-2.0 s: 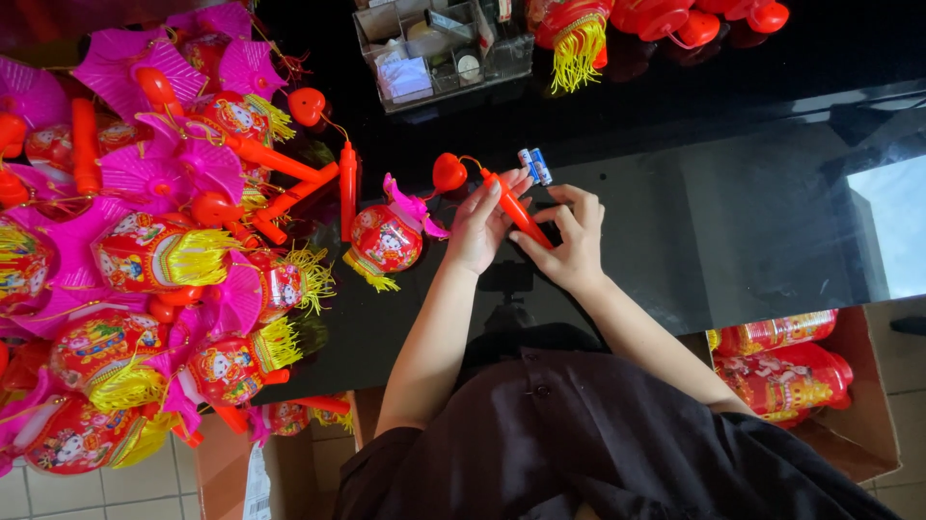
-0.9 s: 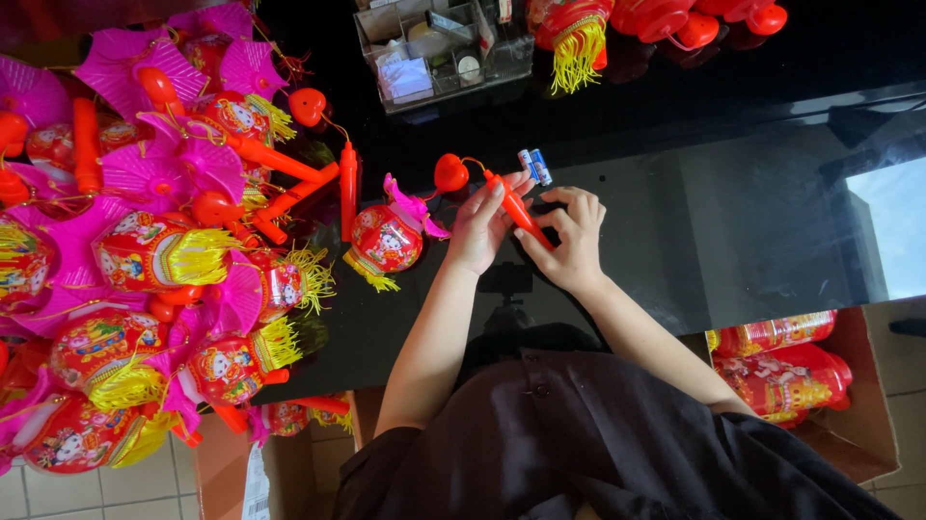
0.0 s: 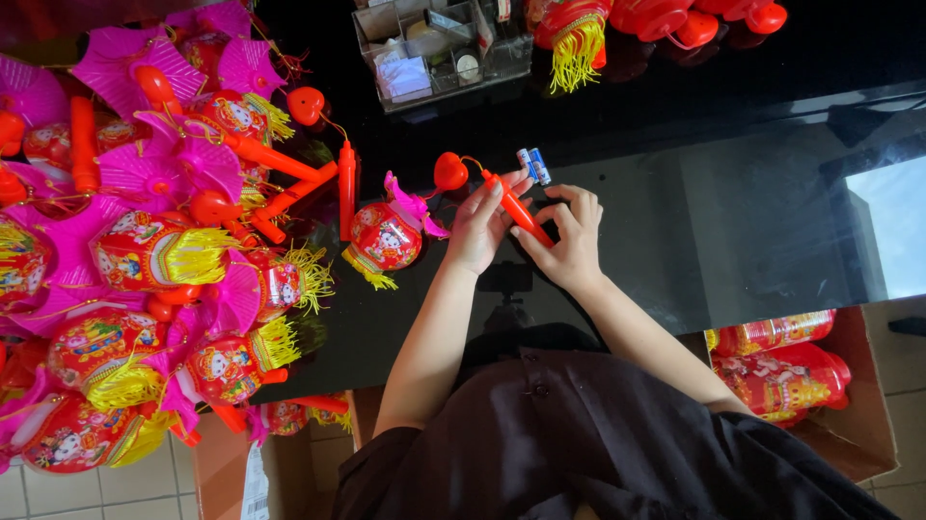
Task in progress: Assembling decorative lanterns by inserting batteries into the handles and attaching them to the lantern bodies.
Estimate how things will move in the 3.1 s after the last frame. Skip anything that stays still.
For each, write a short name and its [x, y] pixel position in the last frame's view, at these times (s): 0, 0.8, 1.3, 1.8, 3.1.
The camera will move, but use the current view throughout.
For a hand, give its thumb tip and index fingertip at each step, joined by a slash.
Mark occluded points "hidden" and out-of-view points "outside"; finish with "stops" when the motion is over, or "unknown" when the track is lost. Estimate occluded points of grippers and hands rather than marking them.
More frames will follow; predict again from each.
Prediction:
red lantern with pink roof: [385, 235] [385, 235] [385, 235] [441, 214] [304, 469]
red lantern handle: [517, 209] [516, 205] [519, 208] [524, 236] [271, 460]
left hand: [499, 187]/[516, 173] [496, 189]/[513, 176] [497, 194]/[515, 180] [482, 304]/[432, 259] [294, 480]/[282, 491]
right hand: [513, 230]/[540, 224] [528, 220]/[539, 220] [524, 226]/[536, 217] [529, 262]/[516, 234] [319, 455]/[284, 443]

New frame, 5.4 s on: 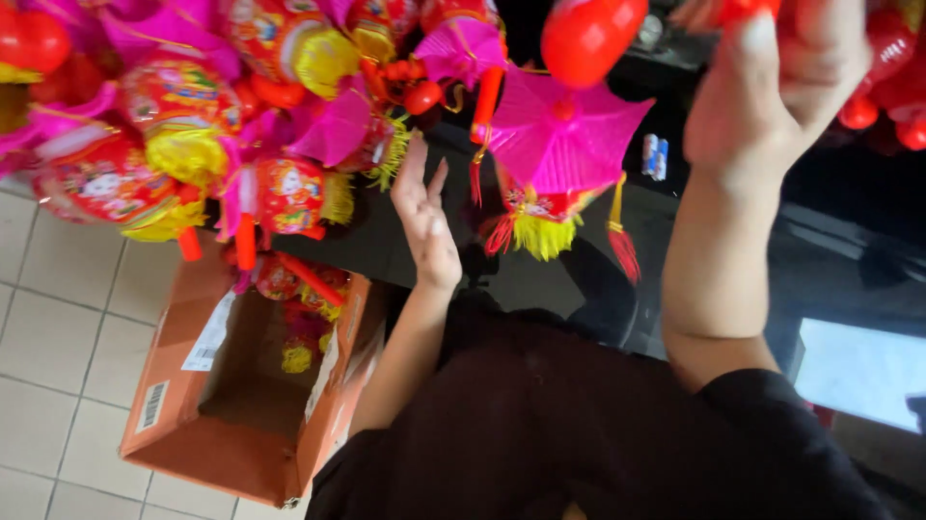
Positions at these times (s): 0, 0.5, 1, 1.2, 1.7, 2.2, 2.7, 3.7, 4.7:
red lantern with pink roof: [557, 159] [639, 168] [648, 183] [633, 193] [635, 206] [638, 206] [624, 179] [624, 145] [672, 143]
red lantern handle: [750, 12] [756, 122] [750, 134] [762, 133] [749, 145] [772, 143] [742, 144] [685, 137] [720, 157]
left hand: [430, 219]/[413, 155] [596, 199]/[601, 183] [583, 226]/[591, 238] [571, 190]/[572, 166] [618, 162]/[604, 178] [564, 186]/[566, 185] [628, 242]/[591, 136] [623, 178]/[618, 122] [574, 201]/[577, 201]
right hand: [759, 14]/outside [766, 144]/[745, 106] [754, 154]/[721, 135] [750, 162]/[733, 136] [740, 175]/[719, 154] [751, 177]/[731, 150] [757, 162]/[726, 124] [629, 194]/[655, 121] [678, 176]/[696, 122]

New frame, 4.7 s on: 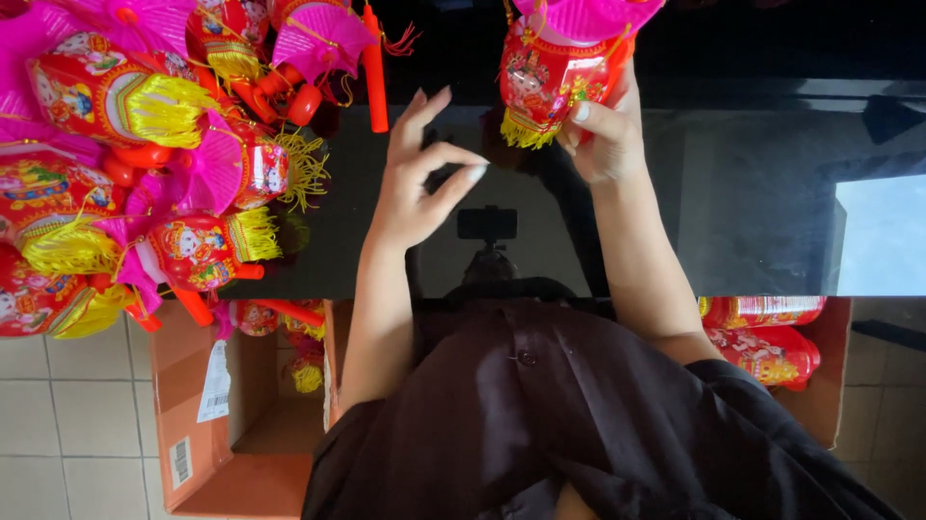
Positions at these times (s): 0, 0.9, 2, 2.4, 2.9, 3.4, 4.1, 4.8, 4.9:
red lantern with pink roof: [557, 69] [537, 70] [552, 67] [548, 71] [522, 96] [539, 88] [550, 84] [542, 98] [539, 103]
red lantern handle: [613, 69] [595, 61] [611, 61] [606, 64] [586, 76] [608, 66] [634, 36] [628, 47] [625, 51]
left hand: [475, 166]/[479, 164] [515, 190]/[527, 167] [515, 185]/[534, 160] [502, 181]/[496, 193] [500, 149]/[502, 167] [474, 152]/[447, 106] [495, 163]/[492, 166] [472, 131]/[462, 96] [486, 169]/[452, 75]
right hand: [571, 106]/[581, 35] [558, 100]/[560, 46] [572, 99]/[578, 38] [566, 103]/[574, 42] [535, 152]/[557, 63] [546, 143]/[574, 53] [555, 142]/[587, 47] [557, 165]/[577, 65] [555, 168]/[577, 65]

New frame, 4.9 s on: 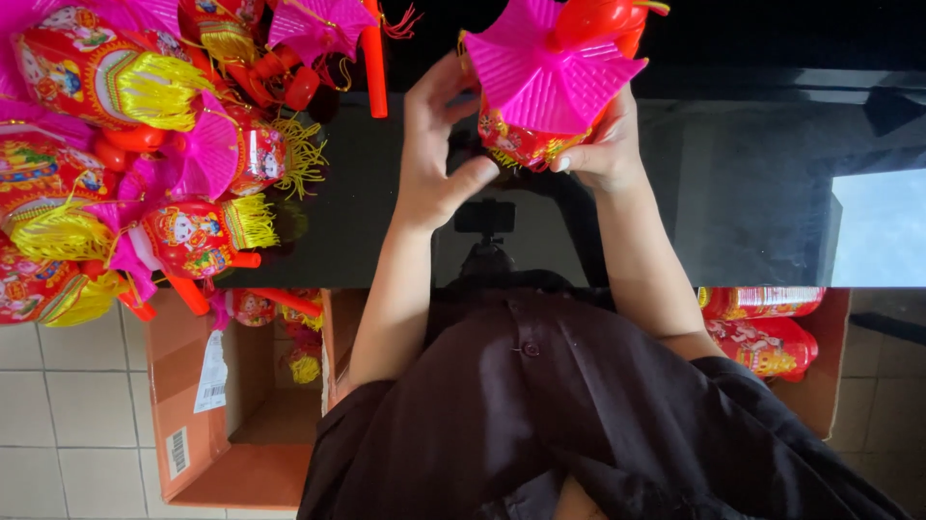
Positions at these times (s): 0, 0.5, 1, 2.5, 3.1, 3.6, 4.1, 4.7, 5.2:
red lantern with pink roof: [541, 95] [483, 103] [475, 116] [451, 107] [456, 111] [494, 139] [447, 107] [437, 111] [437, 111]
red lantern handle: [629, 43] [605, 86] [629, 84] [588, 97] [576, 111] [570, 119] [560, 129] [567, 124] [550, 121]
left hand: [488, 163]/[453, 66] [501, 157]/[460, 68] [496, 161]/[456, 114] [479, 145]/[439, 101] [470, 150]/[439, 106] [499, 181]/[476, 107] [506, 145]/[433, 101] [567, 97]/[578, 79] [532, 92]/[544, 74]
right hand: [557, 162]/[580, 58] [605, 107]/[575, 60] [658, 85]/[603, 87] [604, 95]/[566, 113] [587, 112]/[559, 96] [557, 141]/[549, 119] [567, 111]/[538, 108] [570, 130]/[553, 128] [563, 160]/[560, 137]

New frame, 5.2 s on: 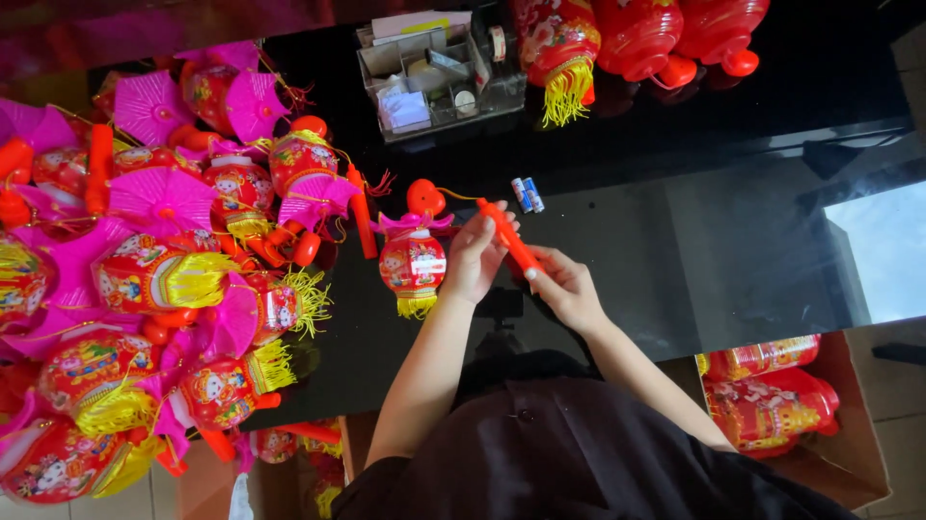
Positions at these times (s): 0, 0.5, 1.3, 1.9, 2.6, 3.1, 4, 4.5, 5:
red lantern handle: [509, 240] [511, 244] [518, 240] [519, 237] [520, 238] [518, 237] [480, 242] [485, 245] [495, 244]
left hand: [489, 221]/[498, 204] [479, 224]/[487, 207] [484, 221]/[491, 204] [484, 220]/[490, 205] [486, 220]/[492, 204] [481, 219]/[487, 205] [476, 222]/[467, 225] [469, 220]/[474, 223] [497, 233]/[479, 231]
right hand: [526, 270]/[521, 252] [529, 274]/[537, 257] [550, 263]/[552, 275] [546, 260]/[551, 252] [549, 258]/[549, 266] [548, 256]/[551, 252] [528, 226]/[540, 213] [513, 210]/[526, 192] [525, 199]/[521, 185]

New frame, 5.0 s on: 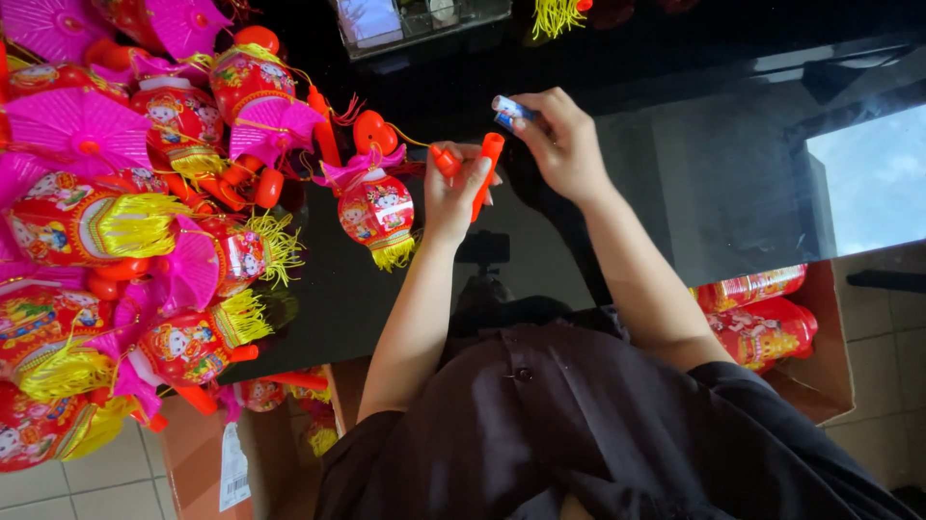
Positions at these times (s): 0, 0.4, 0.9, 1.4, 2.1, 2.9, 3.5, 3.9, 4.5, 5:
red lantern handle: [483, 173] [480, 176] [482, 175] [482, 171] [484, 176] [497, 164] [484, 161] [488, 158] [488, 154] [487, 149]
blue and white battery: [512, 108] [541, 93] [497, 131] hidden hidden hidden hidden hidden hidden hidden
blue and white battery: [505, 121] [505, 121] [505, 121] [514, 122] [515, 139] [506, 120] hidden hidden hidden hidden
left hand: [486, 161]/[464, 160] [485, 169]/[460, 164] [489, 170]/[458, 168] [487, 168]/[458, 165] [492, 175]/[459, 166] [427, 142]/[459, 148] [458, 139]/[460, 121] [465, 136]/[466, 117] [466, 140]/[470, 121] [475, 143]/[473, 120]
right hand: [516, 120]/[512, 103] [538, 112]/[534, 99] [495, 144]/[492, 137] [516, 134]/[523, 114] [509, 139]/[500, 133] [493, 177]/[500, 136] [487, 181]/[489, 152] [491, 176]/[490, 160] [494, 171]/[494, 168] [502, 166]/[503, 166]

